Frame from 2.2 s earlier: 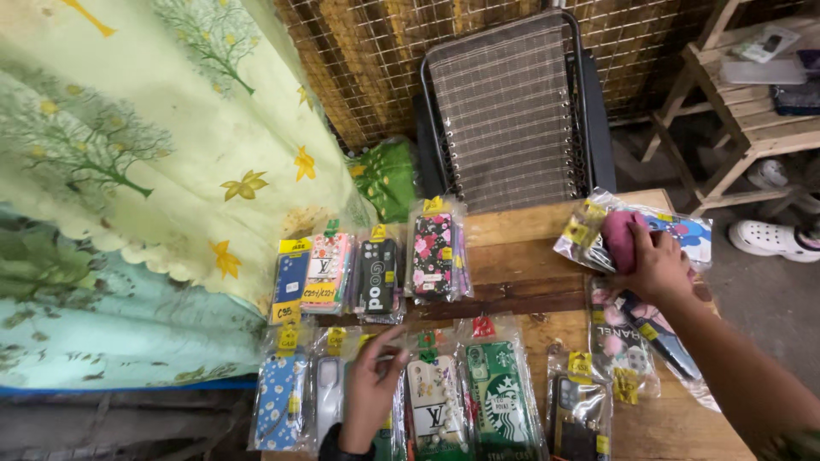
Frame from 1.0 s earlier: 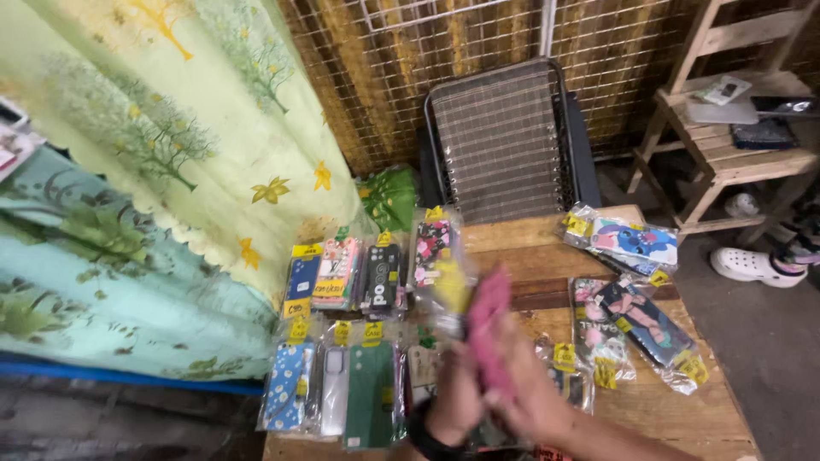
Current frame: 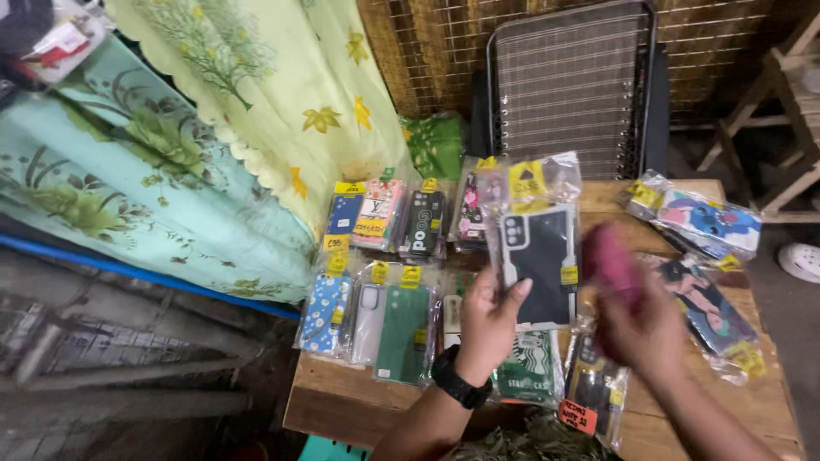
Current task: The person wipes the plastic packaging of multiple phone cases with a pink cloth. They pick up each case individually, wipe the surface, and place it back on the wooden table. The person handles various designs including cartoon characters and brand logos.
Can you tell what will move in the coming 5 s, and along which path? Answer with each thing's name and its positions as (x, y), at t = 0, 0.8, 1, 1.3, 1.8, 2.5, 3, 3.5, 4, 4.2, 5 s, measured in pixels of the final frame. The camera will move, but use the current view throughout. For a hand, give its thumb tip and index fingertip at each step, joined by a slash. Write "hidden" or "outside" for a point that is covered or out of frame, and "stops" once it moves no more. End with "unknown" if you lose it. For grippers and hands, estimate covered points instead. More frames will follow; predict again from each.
pink cloth: (612, 275) (693, 303) (718, 326) (717, 329) (717, 350) (722, 342) (731, 342) (709, 323) (707, 325) (737, 315) (700, 306)
packaged black phone case with white trim: (538, 262) (454, 284) (384, 279) (368, 289) (389, 286) (402, 290) (370, 283) (534, 335) (589, 297) stops
packaged green-haired anime character phone case: (707, 307) (707, 307) (707, 307) (707, 307) (707, 307) (707, 307) (707, 307) (707, 307) (707, 307) (707, 307) (682, 286)
left hand: (531, 284)/(530, 268) (448, 300)/(446, 289) (384, 296)/(379, 284) (366, 300)/(358, 287) (387, 299)/(382, 284) (395, 303)/(390, 287) (369, 295)/(362, 284) (525, 350)/(500, 305) (554, 369)/(560, 324) (553, 369)/(559, 323) (549, 339)/(560, 287)
right hand: (607, 282)/(630, 260) (678, 313)/(694, 284) (695, 331)/(704, 311) (696, 343)/(701, 327) (704, 357)/(705, 347) (708, 357)/(707, 350) (711, 342)/(709, 337) (701, 323)/(723, 294) (699, 332)/(726, 305) (725, 316)/(759, 300) (674, 337)/(718, 284)

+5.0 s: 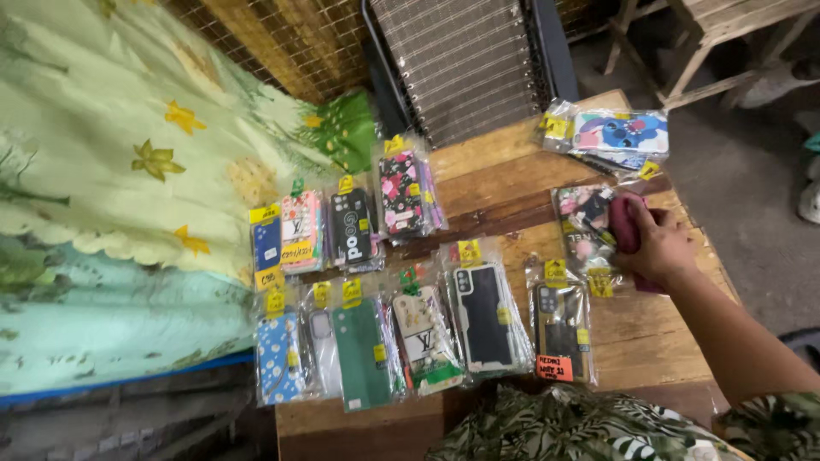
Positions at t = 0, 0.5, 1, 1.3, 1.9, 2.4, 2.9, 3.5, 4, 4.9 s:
pink cloth: (627, 228) (573, 244) (480, 316) (506, 275) (525, 259) (534, 258) (561, 288) (565, 292) (565, 296) (628, 227)
packaged green-haired anime character phone case: (605, 215) (526, 255) (491, 353) (498, 356) (513, 364) (507, 352) (524, 315) (499, 291) (399, 246) (353, 227)
left hand: (447, 367)/(441, 310) (425, 264)/(450, 244) (486, 292)/(518, 292) (485, 299)/(517, 296) (507, 319)/(538, 311) (481, 342)/(517, 337) (507, 302)/(489, 256) (490, 298)/(479, 275) (390, 259)/(374, 249) (347, 223)/(323, 204)
right hand: (613, 265)/(636, 202) (577, 299)/(562, 239) (484, 367)/(460, 321) (509, 305)/(498, 260) (521, 286)/(511, 240) (531, 260)/(520, 225) (542, 271)/(540, 252) (560, 265)/(549, 242) (557, 299)/(559, 281) (604, 238)/(641, 209)

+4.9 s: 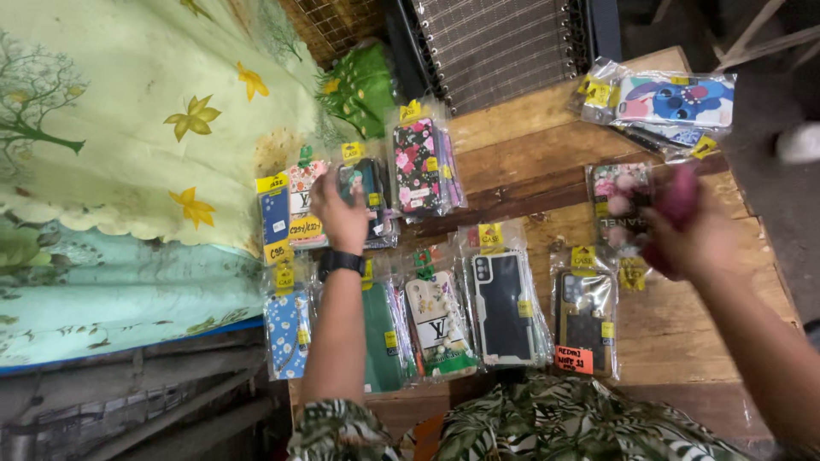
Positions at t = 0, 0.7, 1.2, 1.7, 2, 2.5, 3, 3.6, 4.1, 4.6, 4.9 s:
pink cloth: (675, 209) (643, 197) (564, 301) (476, 323) (510, 228) (530, 244) (615, 261) (584, 311) (574, 324) (728, 221) (652, 268)
packaged green-haired anime character phone case: (365, 196) (348, 248) stops
packaged floral Chanel phone case: (621, 207) (620, 202) (506, 319) (495, 258) (523, 332) (518, 337) (548, 302) (521, 273) (414, 241) (363, 253) (327, 241)
left hand: (359, 191)/(332, 170) (481, 278)/(475, 250) (473, 302)/(516, 289) (475, 304)/(509, 283) (491, 302)/(535, 285) (506, 330)/(542, 322) (538, 306)/(519, 266) (498, 300)/(474, 268) (414, 275)/(413, 254) (354, 281)/(343, 262) (347, 258)/(309, 248)
right hand: (646, 220)/(694, 190) (629, 220)/(646, 186) (580, 344)/(569, 347) (496, 411)/(458, 350) (519, 278)/(511, 216) (543, 289)/(540, 247) (578, 258)/(577, 223) (566, 301)/(571, 263) (568, 335)/(557, 293) (636, 263)/(659, 199) (646, 291)/(656, 235)

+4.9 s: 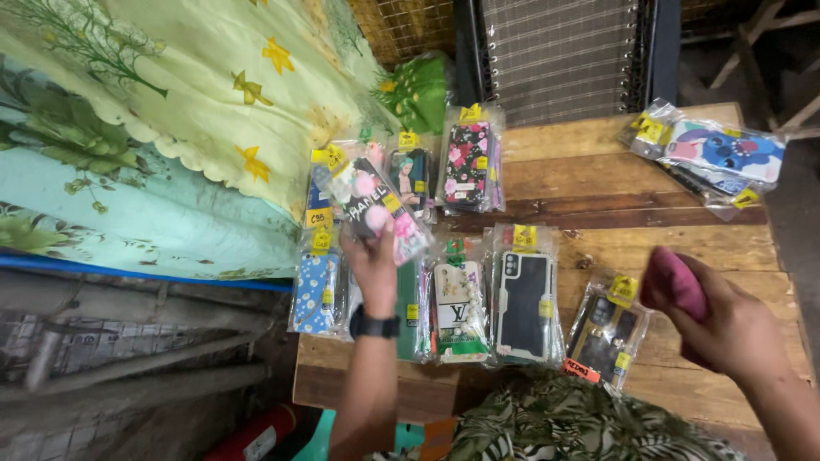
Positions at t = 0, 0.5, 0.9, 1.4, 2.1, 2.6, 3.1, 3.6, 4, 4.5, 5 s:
pink cloth: (674, 284) (691, 331) (700, 327) (599, 306) (632, 303) (648, 282) (628, 274) (685, 301) (675, 292) (638, 324) (564, 244)
packaged floral Chanel phone case: (374, 205) (393, 174) (403, 179) stops
packaged black and gold phone case with orange label: (605, 336) (605, 336) (605, 336) (605, 336) (650, 325) (579, 272) (688, 311) (688, 311) (707, 290) (537, 264) (569, 315)
left hand: (387, 224)/(354, 210) (399, 190)/(369, 172) (401, 196)/(376, 165) (464, 213)/(437, 171) (509, 279)/(500, 240) (556, 282)/(556, 240) (546, 272)/(547, 251) (547, 275)/(555, 260) (539, 275)/(546, 257) (508, 259)/(525, 228) (532, 286)/(583, 249)
right hand: (665, 305)/(683, 255) (689, 322)/(692, 315) (705, 312)/(719, 318) (569, 350)/(570, 296) (605, 364)/(612, 305) (630, 318)/(645, 259) (626, 295)/(634, 259) (599, 348)/(636, 293) (648, 317)/(668, 283) (619, 298)/(633, 286) (557, 303)/(536, 257)

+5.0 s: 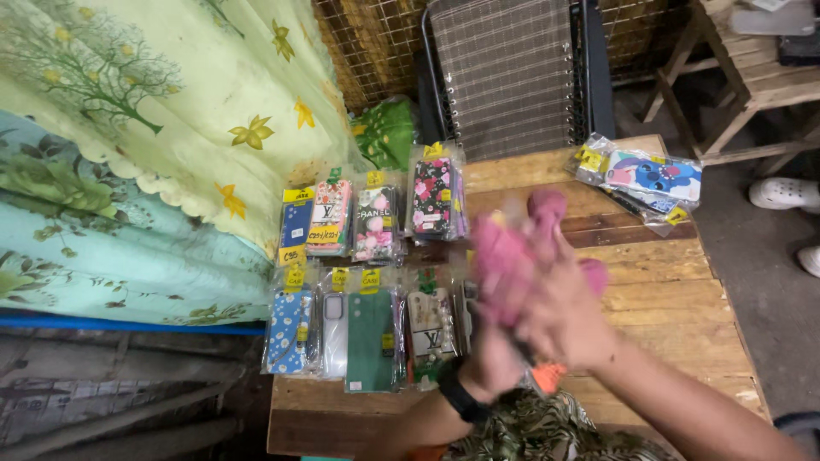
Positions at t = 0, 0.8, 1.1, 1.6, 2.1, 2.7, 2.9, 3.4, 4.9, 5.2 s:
pink cloth: (519, 262) (542, 232) (557, 306) (577, 279) (582, 275) (632, 294) (629, 296) (694, 161) (563, 280) (545, 287)
packaged black and gold phone case with orange label: (528, 327) (531, 339) (498, 309) (513, 256) (481, 256) (493, 319) (496, 323) (489, 308) (469, 323) (469, 323)
packaged blue Stitch phone case: (652, 175) (652, 175) (652, 175) (652, 175) (652, 175) (652, 175) (652, 175) (652, 175) (540, 245) (550, 317)
left hand: (495, 303)/(540, 267) (490, 299)/(530, 281) (465, 279)/(480, 258) (508, 289)/(512, 269) (482, 286)/(485, 272) (492, 347)/(454, 311) (496, 350)/(455, 313) (501, 334)/(483, 296) (544, 286)/(555, 252) (523, 312)/(548, 255)
right hand: (518, 317)/(496, 276) (551, 220)/(530, 218) (562, 249)/(544, 217) (539, 276)/(555, 222) (578, 269)/(593, 254) (621, 290)/(649, 274) (617, 291)/(645, 273) (679, 177)/(679, 181) (546, 295)/(546, 249) (535, 295)/(524, 239)

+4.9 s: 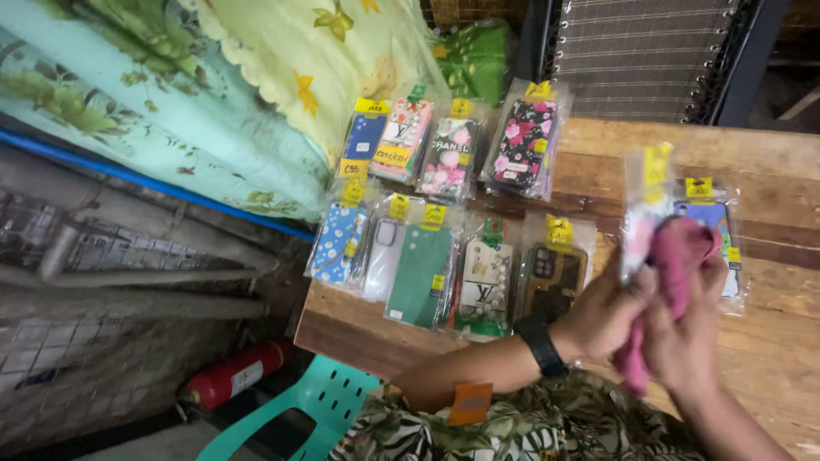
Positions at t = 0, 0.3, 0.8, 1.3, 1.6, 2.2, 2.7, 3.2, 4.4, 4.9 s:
pink cloth: (673, 275) (668, 277) (668, 259) (717, 281) (697, 291) (760, 302) (649, 294) (604, 289) (790, 307) (726, 253)
packaged blue Stitch phone case: (643, 230) (632, 312) (626, 276) (592, 268) (611, 313) (617, 319) (558, 260) (461, 205) (377, 253) (397, 248)
packaged SpongeBob phone case: (711, 243) (711, 243) (711, 243) (711, 243) (711, 243) (711, 243) (711, 243) (711, 243) (711, 243) (716, 227)
left hand: (654, 276)/(669, 242) (631, 297)/(671, 243) (615, 303)/(651, 249) (584, 259)/(595, 234) (624, 305)/(636, 274) (621, 306)/(629, 236) (547, 238)/(525, 185) (456, 243)/(443, 215) (367, 262)/(359, 235) (410, 238)/(407, 217)
right hand: (646, 285)/(663, 235) (654, 282)/(659, 217) (655, 263)/(648, 211) (761, 284)/(714, 225) (675, 257)/(690, 227) (672, 325)/(668, 306) (658, 300)/(642, 264) (595, 280)/(609, 261) (764, 256)/(793, 251) (661, 276)/(747, 236)

